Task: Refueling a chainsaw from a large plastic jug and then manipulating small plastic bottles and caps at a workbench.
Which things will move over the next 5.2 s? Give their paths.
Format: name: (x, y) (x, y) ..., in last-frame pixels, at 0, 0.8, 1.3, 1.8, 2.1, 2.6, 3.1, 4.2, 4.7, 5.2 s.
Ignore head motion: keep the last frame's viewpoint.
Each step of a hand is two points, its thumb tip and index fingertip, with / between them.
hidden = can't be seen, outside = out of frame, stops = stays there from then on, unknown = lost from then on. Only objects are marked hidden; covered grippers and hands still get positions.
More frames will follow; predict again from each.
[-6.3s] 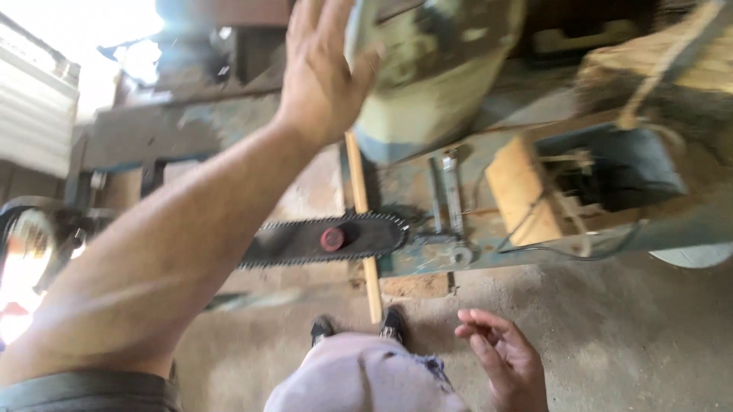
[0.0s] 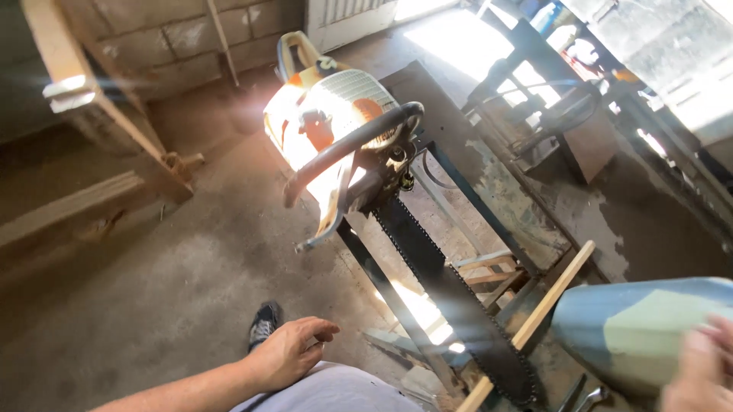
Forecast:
black chainsaw tank cap: (407, 181) (399, 170) (410, 167) (405, 171) (403, 172) (403, 168) (409, 126) (396, 141) (389, 140) hidden
left hand: (314, 348)/(337, 332) (192, 273)/(209, 265) (215, 280)/(226, 269) (214, 280)/(229, 269) (205, 278)/(221, 268) (189, 284)/(205, 271) (193, 278)/(210, 266) (186, 298)/(204, 282) (187, 299)/(204, 284) (188, 296)/(208, 278)
right hand: (699, 335)/(704, 321) (404, 186)/(398, 175) (420, 176)/(422, 167) (414, 186)/(413, 177) (408, 194)/(403, 185) (408, 185)/(400, 181) (418, 124)/(416, 118) (384, 142)/(396, 146) (382, 142)/(390, 144) (386, 134)/(383, 135)

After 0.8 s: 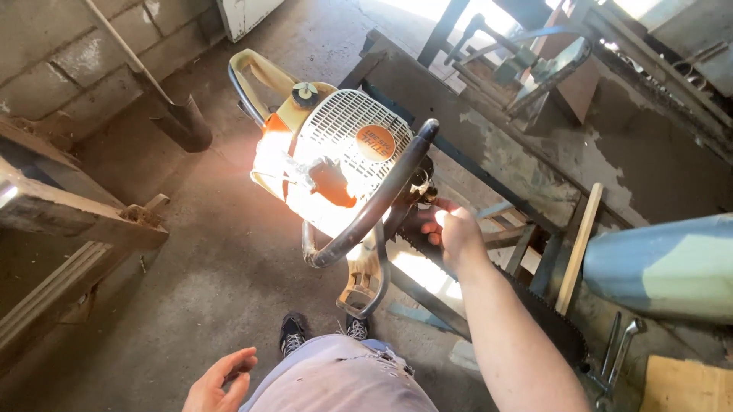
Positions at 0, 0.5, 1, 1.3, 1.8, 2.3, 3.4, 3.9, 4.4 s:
black chainsaw tank cap: (428, 197) (439, 190) (435, 197) (432, 197) (435, 196) (447, 166) (428, 177) (422, 180) hidden
left hand: (243, 373)/(255, 353) (270, 368)/(273, 349) (269, 369)/(276, 348) (261, 374)/(270, 353) (246, 386)/(254, 361) (248, 379)/(258, 355) (246, 395)/(256, 369) (247, 395)/(256, 371) (247, 393)/(258, 364)
right hand: (442, 216)/(428, 202) (455, 200)/(454, 189) (452, 212)/(447, 202) (446, 221)/(437, 211) (448, 216)/(436, 212) (461, 165)/(456, 158) (417, 184)/(430, 184) (418, 188)/(423, 184) (422, 179)/(416, 179)

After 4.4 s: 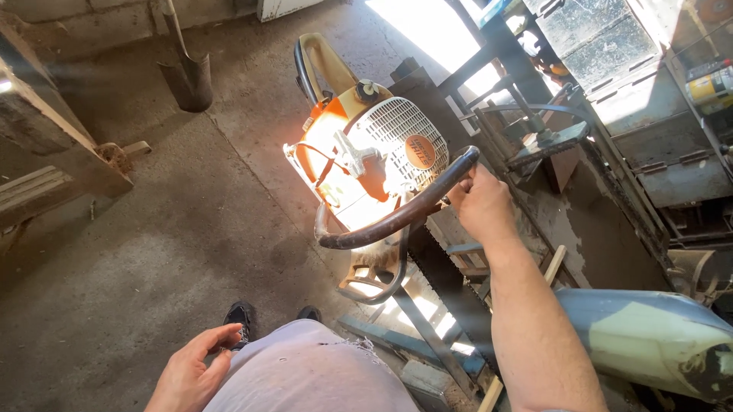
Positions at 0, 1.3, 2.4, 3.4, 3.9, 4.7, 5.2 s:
left hand: (224, 355)/(241, 329) (235, 346)/(251, 321) (237, 339)/(253, 317) (239, 337)/(254, 315) (234, 335)/(253, 313) (225, 331)/(245, 309) (226, 329)/(248, 307)
right hand: (461, 188)/(454, 187) (455, 193)/(455, 185) (450, 192)/(453, 187) (448, 187)/(454, 189) (455, 193)/(457, 198) (448, 195)/(450, 195) (443, 209)/(442, 198)

